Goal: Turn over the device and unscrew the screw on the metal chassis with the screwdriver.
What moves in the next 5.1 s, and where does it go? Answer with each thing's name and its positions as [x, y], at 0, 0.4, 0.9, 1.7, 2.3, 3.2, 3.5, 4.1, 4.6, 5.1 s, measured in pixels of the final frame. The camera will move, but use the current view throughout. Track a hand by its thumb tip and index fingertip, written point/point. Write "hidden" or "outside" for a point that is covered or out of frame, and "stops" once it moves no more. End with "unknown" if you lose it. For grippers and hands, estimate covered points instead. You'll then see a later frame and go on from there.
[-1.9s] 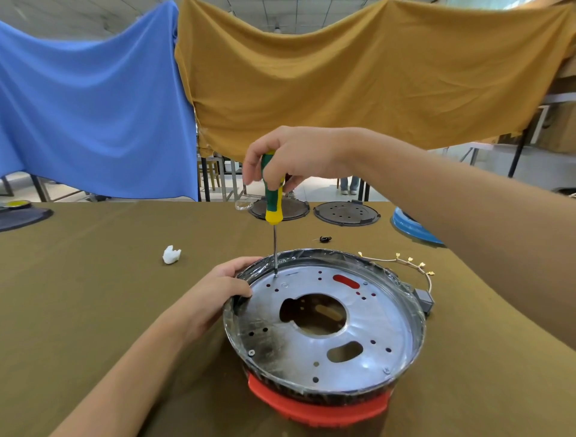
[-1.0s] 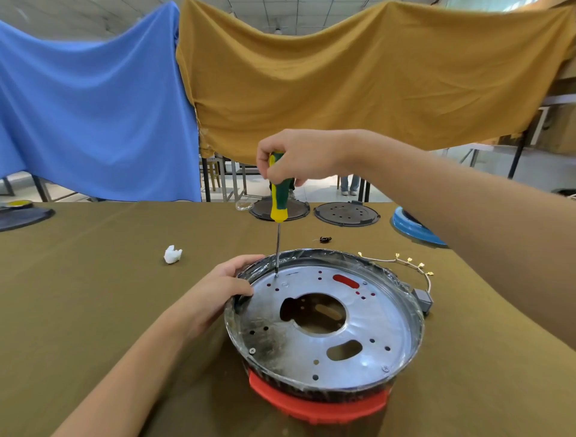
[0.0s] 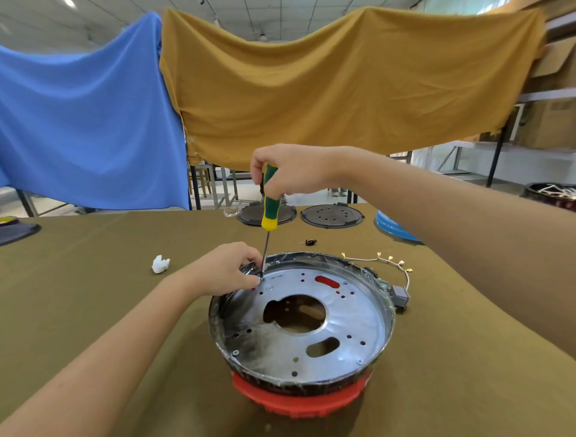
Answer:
green and yellow screwdriver: [270, 214] [275, 215] [269, 216] [266, 213] [282, 209] [305, 201] [341, 220] [347, 241] [378, 229] [416, 253]
small screw: [261, 278] [261, 278] hidden hidden hidden [248, 256] [214, 252] [315, 244] [343, 258] hidden
left hand: [260, 278]/[265, 269] [261, 281]/[264, 277] [260, 276]/[255, 276] [266, 272]/[255, 274] [271, 271]/[258, 272] [250, 255]/[247, 258] [210, 253]/[210, 257] [314, 243]/[319, 256] [342, 254]/[343, 268] [261, 281]/[256, 266]
right hand: [270, 190]/[258, 184] [260, 188]/[272, 185] [254, 191]/[258, 183] [257, 189]/[253, 177] [272, 180]/[274, 166] [316, 166]/[326, 164] [365, 194]/[369, 204] [354, 236]/[333, 243] [339, 262]/[358, 250] [408, 282]/[410, 275]

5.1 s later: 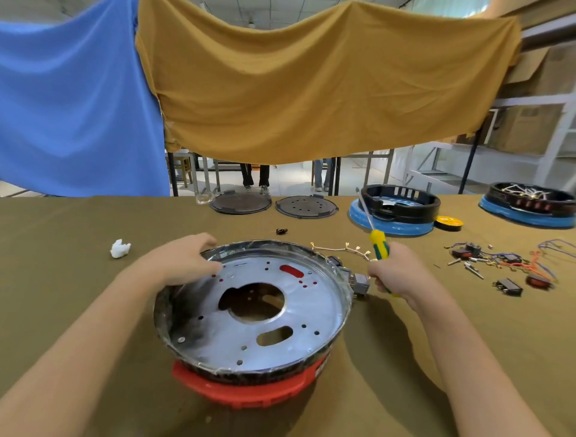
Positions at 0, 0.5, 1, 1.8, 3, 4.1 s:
green and yellow screwdriver: [379, 242] [387, 252] [352, 245] [332, 238] [265, 190] [264, 191]
round red device with metal chassis: [253, 318] [240, 308] [246, 318] [247, 321] [248, 322] [251, 325]
left hand: [221, 266]/[219, 252] [189, 270]/[186, 279] [188, 267]/[197, 271] [194, 261]/[209, 257] [236, 250]/[223, 253] [225, 253]/[222, 257]
right hand: [370, 271]/[372, 264] [385, 282]/[387, 273] [319, 262]/[331, 263] [329, 245]/[321, 244] [254, 150]/[265, 146] [252, 151]/[265, 146]

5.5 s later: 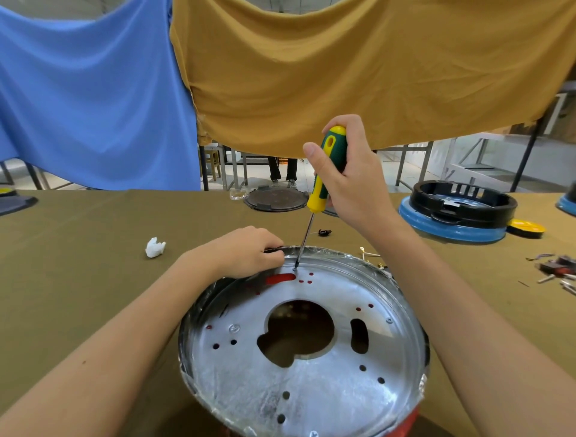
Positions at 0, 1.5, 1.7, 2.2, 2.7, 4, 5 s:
green and yellow screwdriver: [321, 189] [318, 190] [311, 188] [300, 189] [307, 189] [301, 189] [298, 189]
left hand: [285, 252]/[267, 265] [270, 265]/[280, 265] [268, 257]/[279, 255] [271, 262]/[281, 265] [270, 262]/[276, 269] [277, 265]/[278, 268] [276, 266]/[277, 268]
right hand: [310, 140]/[325, 133] [306, 142]/[321, 135] [298, 146]/[307, 134] [268, 148]/[293, 135] [293, 156]/[284, 130] [272, 150]/[291, 128] [266, 150]/[284, 131]

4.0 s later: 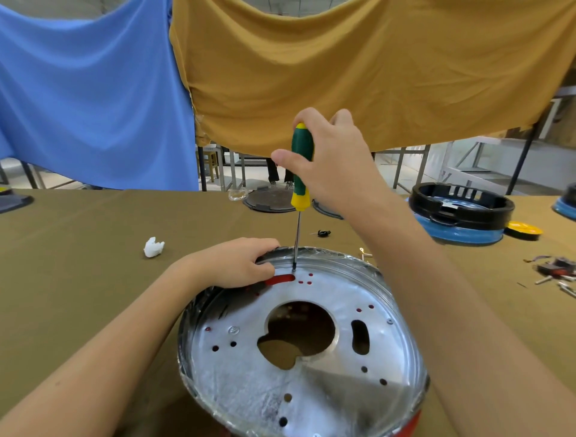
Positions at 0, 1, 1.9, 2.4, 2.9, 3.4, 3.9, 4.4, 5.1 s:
right hand: [273, 149]/[292, 127] [267, 149]/[285, 131] [289, 143]/[291, 126] [286, 141]/[290, 134] [275, 138]/[287, 131] [277, 142]/[292, 128] [271, 141]/[294, 122] [283, 137]/[293, 118] [276, 133]/[293, 130]

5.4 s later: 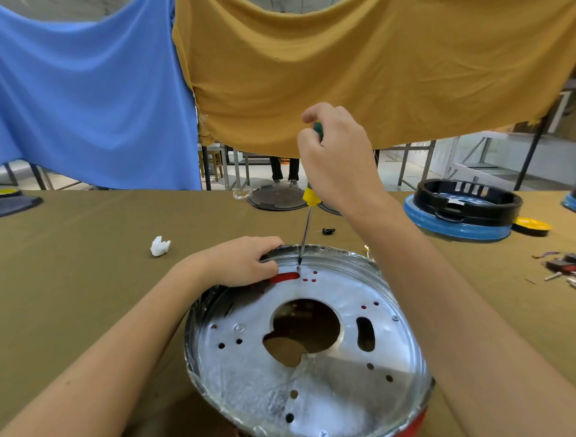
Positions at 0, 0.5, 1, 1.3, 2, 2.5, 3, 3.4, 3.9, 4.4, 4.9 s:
green and yellow screwdriver: [311, 193] [312, 191] [303, 188] [311, 184] [302, 178] [306, 175] [319, 159] [348, 199] [372, 254] [366, 253] [364, 251]
small screw: [299, 268] [299, 268] [299, 268] [299, 268] hidden hidden [296, 240] [259, 226] [272, 256] [265, 255] [263, 249]
left hand: [281, 263]/[283, 266] [281, 264]/[295, 236] [287, 268]/[303, 260] [292, 265]/[300, 264] [304, 263]/[290, 264] [304, 255]/[295, 261] [303, 239]/[295, 250] [256, 226]/[261, 229] [267, 253]/[273, 258] [256, 248]/[259, 256] [254, 242]/[260, 248]
right hand: [307, 126]/[303, 112] [302, 138]/[310, 127] [289, 131]/[292, 128] [306, 128]/[302, 111] [290, 128]/[293, 108] [290, 125]/[302, 103] [321, 95]/[332, 76] [376, 161]/[379, 174] [402, 246]/[395, 241] [398, 241]/[395, 240] [399, 243]/[398, 235]

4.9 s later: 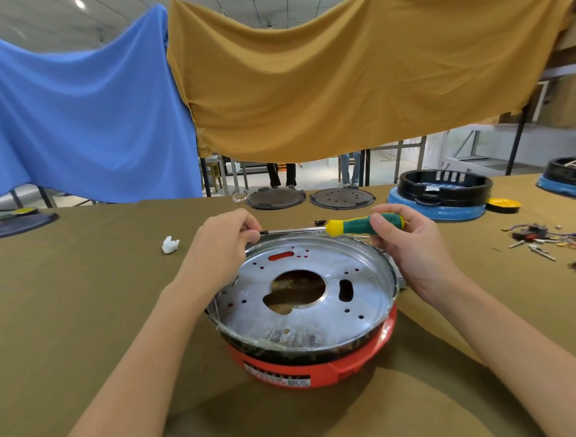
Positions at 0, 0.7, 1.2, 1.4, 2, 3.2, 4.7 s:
green and yellow screwdriver: [344, 227] [351, 227] [368, 221] [364, 212] [402, 208] [441, 247] [390, 246]
round red device with metal chassis: [301, 306] [301, 306] [301, 306] [301, 306] [301, 306] [304, 305] [280, 291]
small screw: [260, 233] [269, 237] [256, 222] [251, 216] [308, 232] hidden hidden
left hand: [252, 228]/[257, 232] [261, 231]/[266, 242] [243, 224]/[250, 238] [241, 216]/[253, 214] [311, 235]/[308, 216] [337, 297]/[332, 266] [216, 305]/[204, 297]
right hand: [370, 217]/[370, 212] [381, 216]/[376, 210] [396, 202]/[391, 207] [395, 203]/[389, 208] [376, 221]/[384, 214] [435, 290]/[438, 276] [362, 236]/[363, 260]

